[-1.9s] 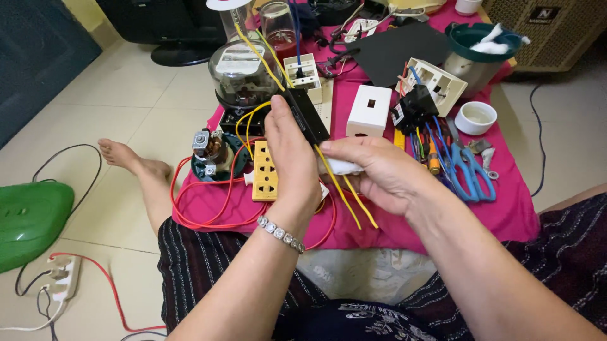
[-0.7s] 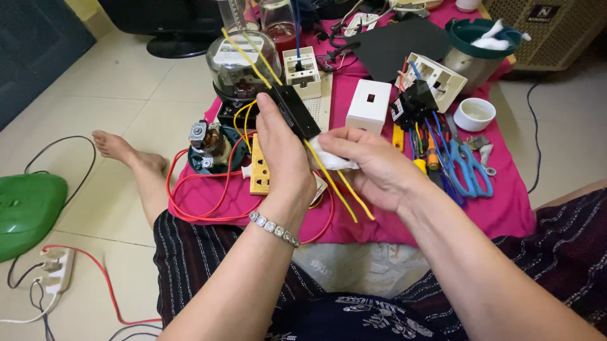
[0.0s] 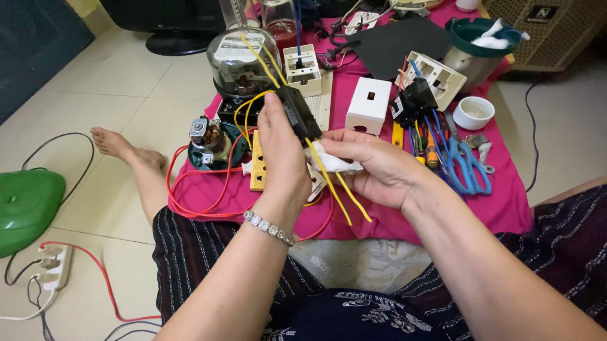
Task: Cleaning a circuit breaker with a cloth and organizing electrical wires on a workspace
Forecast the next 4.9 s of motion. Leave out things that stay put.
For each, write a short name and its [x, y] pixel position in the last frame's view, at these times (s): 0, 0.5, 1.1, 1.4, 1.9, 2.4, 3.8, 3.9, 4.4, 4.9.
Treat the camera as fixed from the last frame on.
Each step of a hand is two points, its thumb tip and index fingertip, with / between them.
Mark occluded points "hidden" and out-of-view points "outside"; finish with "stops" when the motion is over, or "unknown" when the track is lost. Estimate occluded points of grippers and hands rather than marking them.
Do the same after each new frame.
black capacitor with yellow wires: [299, 115] [294, 111] [263, 102] [223, 100] [307, 124] [303, 120] [205, 110] [209, 104] [313, 118] [324, 118]
white cotton wad: [335, 161] [337, 163] [331, 171] [348, 183] [332, 149] [333, 172] [354, 185] [352, 155] [346, 127] [335, 116]
left hand: [266, 93]/[279, 98] [262, 91]/[284, 101] [228, 84]/[253, 95] [190, 82]/[212, 92] [287, 99]/[283, 108] [278, 102]/[270, 100] [172, 83]/[186, 97] [173, 82]/[192, 94] [323, 92]/[301, 109] [302, 87]/[304, 100]
right hand: [321, 140]/[319, 137] [321, 144]/[322, 138] [314, 155]/[314, 145] [336, 167]/[333, 157] [320, 133]/[322, 126] [316, 148]/[322, 149] [339, 165]/[338, 177] [342, 137]/[338, 146] [341, 124]/[343, 104] [330, 145]/[336, 103]

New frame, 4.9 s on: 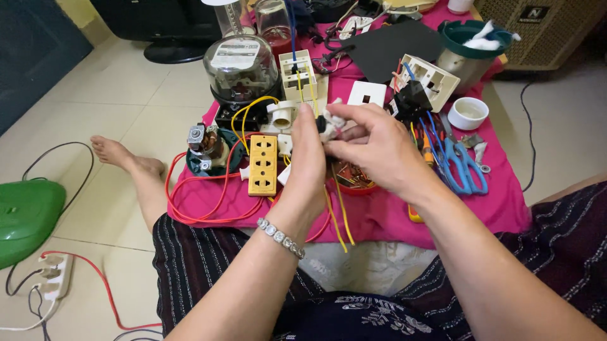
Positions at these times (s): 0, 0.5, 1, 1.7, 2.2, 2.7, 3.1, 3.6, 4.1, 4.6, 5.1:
black capacitor with yellow wires: [322, 126] [324, 125] [345, 143] [327, 131] [325, 125] [325, 120] [337, 135] [327, 133] [343, 138] [326, 144] [340, 133]
white cotton wad: [333, 123] [333, 129] [351, 121] [330, 126] [359, 124] [338, 131] [346, 112] [337, 122] [361, 121] [361, 118] [360, 115]
left hand: [300, 96]/[302, 108] [303, 96]/[293, 110] [330, 108]/[327, 116] [309, 92]/[295, 104] [340, 103]/[314, 111] [304, 92]/[289, 104] [314, 95]/[299, 103] [312, 98]/[296, 104] [338, 107]/[324, 108] [301, 89]/[300, 96] [357, 107]/[338, 104]
right hand: [328, 152]/[334, 111] [329, 137]/[334, 125] [354, 127]/[353, 117] [328, 138]/[318, 124] [341, 119]/[341, 111] [327, 135]/[330, 123] [343, 121]/[346, 111] [330, 135]/[330, 120] [347, 121]/[343, 109] [323, 132]/[316, 119] [353, 117]/[350, 108]

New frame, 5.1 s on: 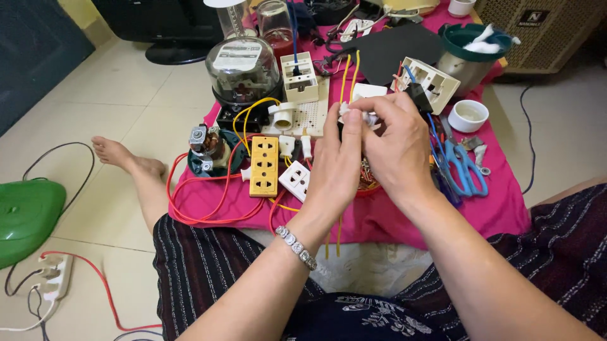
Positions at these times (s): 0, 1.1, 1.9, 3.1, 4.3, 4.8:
black capacitor with yellow wires: [340, 133] [355, 144] [339, 144] [323, 128] [322, 123] [329, 136]
white cotton wad: [360, 116] [363, 109] [350, 117] [334, 138] [333, 134] [344, 128]
left hand: [358, 107]/[338, 104] [350, 112]/[336, 113] [332, 104]/[320, 111] [301, 92]/[301, 95] [299, 77]/[296, 85] [308, 87]/[301, 94]
right hand: [353, 117]/[350, 108] [355, 121]/[359, 98] [343, 127]/[341, 106] [324, 139]/[315, 127] [321, 137]/[318, 121] [340, 136]/[336, 123]

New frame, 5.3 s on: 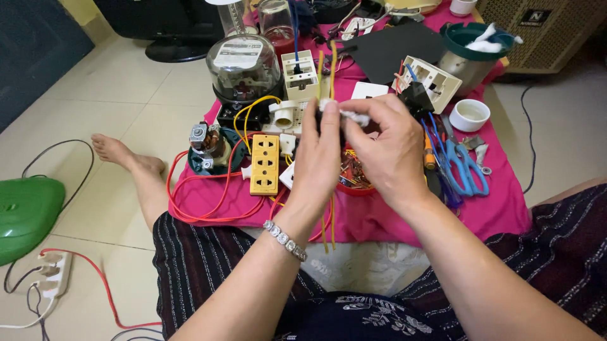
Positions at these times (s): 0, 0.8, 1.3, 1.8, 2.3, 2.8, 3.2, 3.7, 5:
black capacitor with yellow wires: [322, 123] [330, 127] [339, 140] [341, 142] [327, 137] [336, 147] [334, 147] [336, 142] [329, 135]
white cotton wad: [349, 115] [348, 109] [339, 120] [340, 121] [346, 120] [342, 130] [338, 132] [347, 128] [367, 105]
left hand: [329, 100]/[314, 99] [349, 112]/[325, 101] [355, 151]/[349, 122] [361, 159]/[342, 110] [351, 156]/[328, 123] [351, 168]/[331, 123] [359, 166]/[332, 133] [358, 162]/[325, 120] [333, 119]/[328, 123]
right hand: [347, 125]/[341, 108] [357, 120]/[350, 104] [351, 129]/[346, 117] [350, 129]/[347, 117] [359, 125]/[358, 115] [355, 129]/[348, 122] [344, 132]/[337, 122] [346, 135]/[345, 121] [370, 109]/[372, 101]

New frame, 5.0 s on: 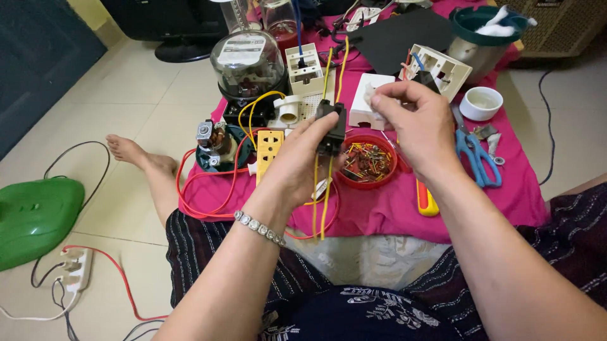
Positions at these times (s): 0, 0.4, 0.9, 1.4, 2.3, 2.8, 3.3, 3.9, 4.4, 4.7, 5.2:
black capacitor with yellow wires: [331, 129] [339, 138] [341, 136] [326, 115] [347, 66] [400, 80] stops
white cotton wad: [372, 97] [347, 107] [358, 112] [328, 136] [383, 104] [388, 100] [389, 99] [406, 91] [406, 102] [354, 123] [364, 109]
cream breaker box with blue wires: [304, 69] [304, 69] [304, 69] [304, 69] [304, 69] [242, 44] [257, 53] [359, 113] [365, 126] [352, 112] [351, 114]
left hand: [336, 112]/[332, 117] [337, 105]/[343, 115] [337, 102]/[333, 123] [302, 101]/[331, 120] [355, 80]/[330, 55] [286, 78]/[258, 42] [282, 90]/[265, 63] [336, 132]/[345, 121] [353, 139]/[351, 126] [347, 145]/[334, 115] [346, 156]/[336, 117]
right hand: [374, 101]/[377, 92] [348, 117]/[346, 104] [345, 116]/[345, 105] [321, 146]/[322, 134] [385, 104]/[385, 101] [388, 105]/[390, 95] [388, 102]/[391, 95] [402, 101]/[411, 76] [393, 103]/[397, 91] [345, 128]/[346, 115] [363, 112]/[361, 102]

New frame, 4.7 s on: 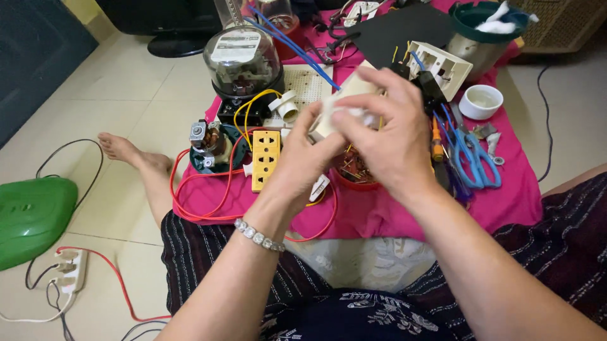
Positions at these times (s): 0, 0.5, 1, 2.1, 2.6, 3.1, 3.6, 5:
white cotton wad: [349, 114] [359, 99] [402, 77] [346, 98] [330, 109] [393, 86] [360, 94] [367, 89]
cream breaker box with blue wires: [347, 102] [346, 105] [352, 105] [341, 110] [342, 112] [354, 123] [336, 140] [344, 140]
left hand: [341, 137]/[328, 106] [341, 150]/[330, 108] [346, 148]/[338, 106] [343, 154]/[335, 107] [341, 151]/[339, 114] [354, 150]/[348, 128] [339, 146]/[319, 118] [338, 154]/[310, 123]
right hand: [340, 120]/[340, 105] [358, 102]/[356, 92] [385, 81]/[384, 71] [350, 106]/[347, 97] [335, 118]/[331, 103] [381, 82]/[377, 77] [358, 90]/[357, 82] [380, 90]/[374, 89]

